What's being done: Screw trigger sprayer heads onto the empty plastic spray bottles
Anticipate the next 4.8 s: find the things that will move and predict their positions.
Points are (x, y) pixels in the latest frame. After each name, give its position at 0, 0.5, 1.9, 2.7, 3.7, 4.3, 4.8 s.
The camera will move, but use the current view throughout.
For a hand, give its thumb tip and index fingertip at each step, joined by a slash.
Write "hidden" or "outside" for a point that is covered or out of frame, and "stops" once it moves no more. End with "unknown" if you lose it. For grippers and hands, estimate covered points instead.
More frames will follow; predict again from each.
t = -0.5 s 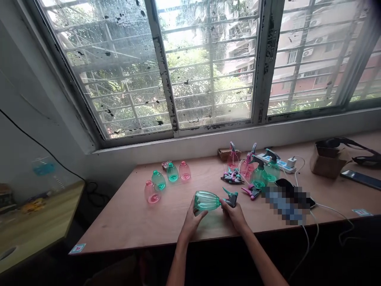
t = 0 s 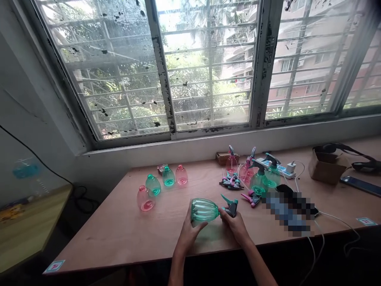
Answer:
teal and gray trigger sprayer head: (231, 207) (235, 211) (239, 216) stops
right hand: (220, 208)/(222, 213) (222, 209)/(224, 213) (225, 215)/(228, 217) stops

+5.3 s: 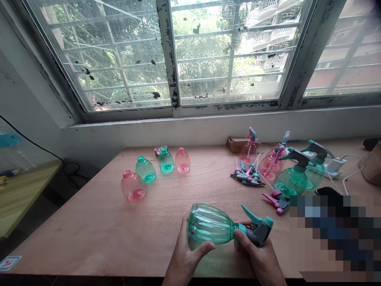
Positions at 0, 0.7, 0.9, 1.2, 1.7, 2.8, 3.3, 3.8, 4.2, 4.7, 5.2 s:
green ribbed plastic bottle: (210, 224) (213, 221) (212, 218) (214, 220) (210, 221) (213, 235) (217, 210) (225, 150) (228, 151) (230, 156) (230, 156)
teal and gray trigger sprayer head: (259, 231) (262, 230) (261, 230) (265, 232) (260, 236) (264, 235) (261, 211) (227, 142) (231, 140) stops
pink and gray trigger sprayer head: (247, 182) (247, 182) (247, 182) (247, 182) (247, 182) (247, 182) (247, 182) (247, 182) (247, 182) (247, 182) (238, 176)
left hand: (211, 241)/(196, 208) (212, 237)/(198, 207) (206, 231)/(199, 211) (203, 229)/(200, 215) (200, 226)/(197, 219) (208, 253)/(194, 216) (201, 233)/(190, 204) (200, 231)/(198, 211) (200, 234)/(199, 215) (201, 233)/(200, 215) (194, 230)/(191, 213)
right hand: (236, 228)/(238, 228) (239, 225)/(240, 227) (237, 226)/(239, 228) (239, 227)/(240, 228) (234, 232)/(234, 228) (243, 226)/(230, 224) (249, 211)/(245, 210) (229, 145)/(229, 143) (231, 146)/(232, 144) (231, 143)/(234, 144) (232, 175)/(233, 170)

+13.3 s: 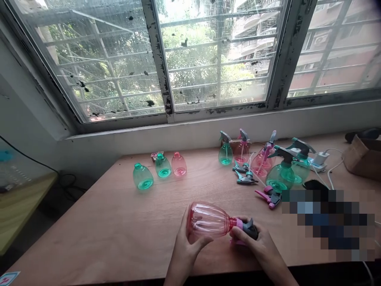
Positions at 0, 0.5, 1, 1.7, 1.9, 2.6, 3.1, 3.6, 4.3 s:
left hand: (210, 234)/(191, 205) (213, 236)/(192, 203) (213, 237)/(191, 202) (210, 233)/(195, 206) (213, 235)/(196, 204) (208, 230)/(195, 202) (210, 231)/(198, 204) (207, 226)/(194, 203) (210, 233)/(193, 204)

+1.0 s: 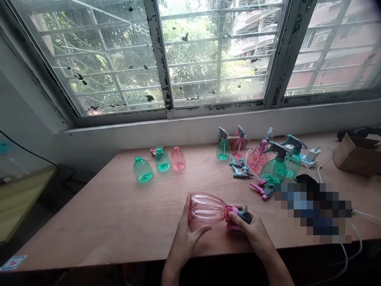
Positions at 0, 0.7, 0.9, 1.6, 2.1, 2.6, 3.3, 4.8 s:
left hand: (210, 224)/(190, 194) (208, 221)/(193, 197) (210, 223)/(194, 196) (206, 218)/(194, 194) (208, 219)/(197, 196) (205, 215)/(193, 195) (207, 221)/(191, 196) (210, 223)/(193, 197)

